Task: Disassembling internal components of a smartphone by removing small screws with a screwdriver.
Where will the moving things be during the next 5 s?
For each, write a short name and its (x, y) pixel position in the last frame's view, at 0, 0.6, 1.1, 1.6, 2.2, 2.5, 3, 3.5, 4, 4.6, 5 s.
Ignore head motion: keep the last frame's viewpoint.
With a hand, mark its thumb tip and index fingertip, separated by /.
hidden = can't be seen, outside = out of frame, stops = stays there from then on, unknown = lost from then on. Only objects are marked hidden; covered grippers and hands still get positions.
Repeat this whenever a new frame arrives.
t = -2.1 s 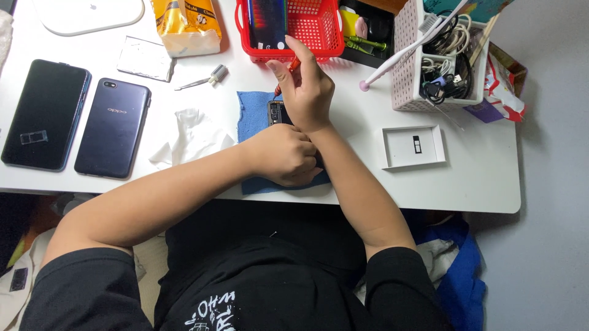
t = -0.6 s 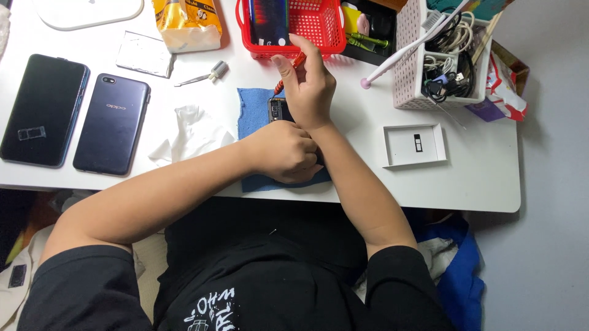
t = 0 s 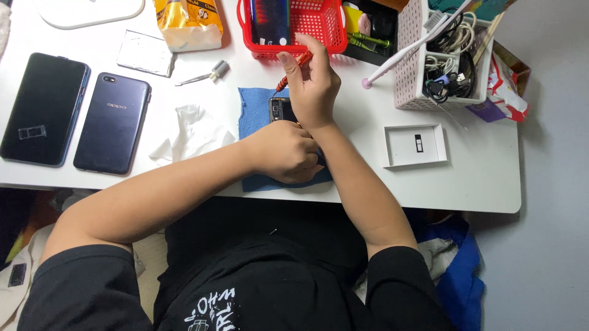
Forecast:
red precision screwdriver: (294, 70) (294, 70) (294, 70) (294, 70) (276, 72) (280, 72) (286, 71) stops
right hand: (285, 55)/(298, 39) (284, 57)/(298, 41) (284, 57)/(298, 40) (283, 58)/(298, 40) (272, 74)/(264, 39) (263, 75)/(266, 54) (274, 67)/(280, 43) stops

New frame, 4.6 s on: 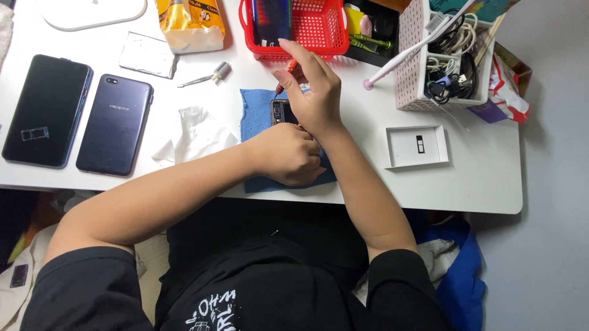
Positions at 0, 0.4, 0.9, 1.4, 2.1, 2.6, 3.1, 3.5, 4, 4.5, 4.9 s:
red precision screwdriver: (288, 72) (288, 72) (276, 78) (278, 76) (281, 71) (281, 72) (282, 71) (285, 71) (280, 72) stops
left hand: (322, 170)/(303, 163) (322, 170)/(302, 163) (321, 170)/(301, 165) (321, 170)/(301, 164) (322, 168)/(302, 163) (315, 192)/(304, 163) stops
right hand: (276, 69)/(283, 44) (275, 69)/(283, 45) (270, 78)/(261, 53) (271, 76)/(265, 53) (264, 77)/(267, 47) (272, 78)/(267, 42) (273, 81)/(267, 40) (267, 78)/(279, 33) (273, 82)/(269, 37) (277, 75)/(269, 43) (276, 80)/(267, 46)

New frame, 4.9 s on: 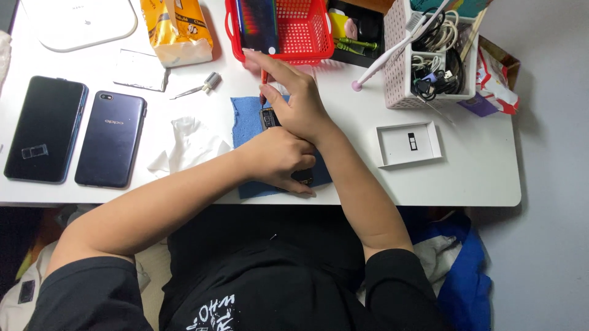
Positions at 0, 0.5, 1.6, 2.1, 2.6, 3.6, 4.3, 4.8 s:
red precision screwdriver: (264, 81) (263, 83) (335, 52) (326, 59) (323, 60) (315, 65) stops
left hand: (312, 193)/(297, 166) (311, 190)/(307, 163) (306, 185)/(298, 160) (285, 112)/(281, 95) (283, 110)/(281, 93) (282, 110)/(281, 92) (295, 111)/(286, 80) (297, 108)/(284, 80)
right hand: (262, 87)/(249, 55) (258, 89)/(244, 58) (328, 45)/(348, 15) (313, 53)/(326, 42) (310, 53)/(323, 50) (301, 60)/(314, 59) stops

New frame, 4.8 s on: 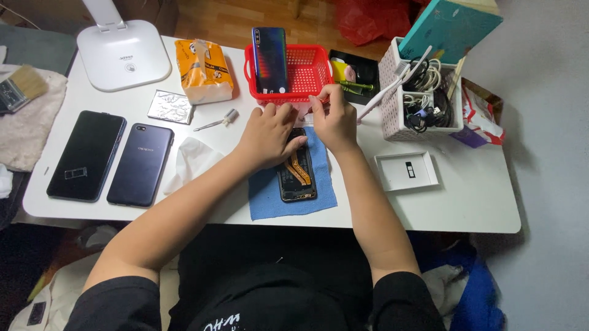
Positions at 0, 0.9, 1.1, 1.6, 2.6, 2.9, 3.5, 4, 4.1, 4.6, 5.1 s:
red precision screwdriver: (319, 103) (328, 100) (327, 100) (324, 102) (331, 100) stops
left hand: (304, 138)/(292, 115) (291, 124)/(294, 111) (294, 124)/(294, 114) (292, 123)/(293, 120) (295, 114)/(296, 115) (296, 115)/(296, 115) (295, 117)/(298, 116) stops
right hand: (308, 96)/(320, 97) (325, 86)/(338, 86) (325, 87)/(337, 86) (321, 89)/(335, 88) (334, 84)/(345, 83) (338, 86)/(348, 86) (334, 87)/(346, 86) (332, 88)/(343, 86) (335, 88)/(345, 86) (331, 89)/(342, 87) (331, 89)/(340, 88)

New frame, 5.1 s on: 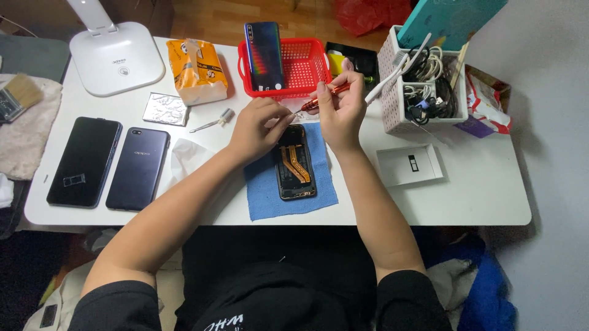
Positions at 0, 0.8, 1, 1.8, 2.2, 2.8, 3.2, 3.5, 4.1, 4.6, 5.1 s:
red precision screwdriver: (325, 97) (326, 96) (319, 104) (312, 107) (307, 108) (313, 114) (314, 114) (311, 113) (310, 113) (306, 109) (312, 114)
left hand: (290, 116)/(290, 116) (283, 122)/(280, 114) (287, 131)/(275, 126) stops
right hand: (324, 83)/(335, 82) (327, 81)/(333, 81) (313, 91)/(316, 92) (306, 102)/(306, 102) (300, 107)/(291, 94) (301, 121)/(294, 109) (297, 114)/(301, 108) (303, 122)/(303, 110) (291, 121)/(306, 110) (307, 122)/(292, 88) (297, 120)/(295, 105)

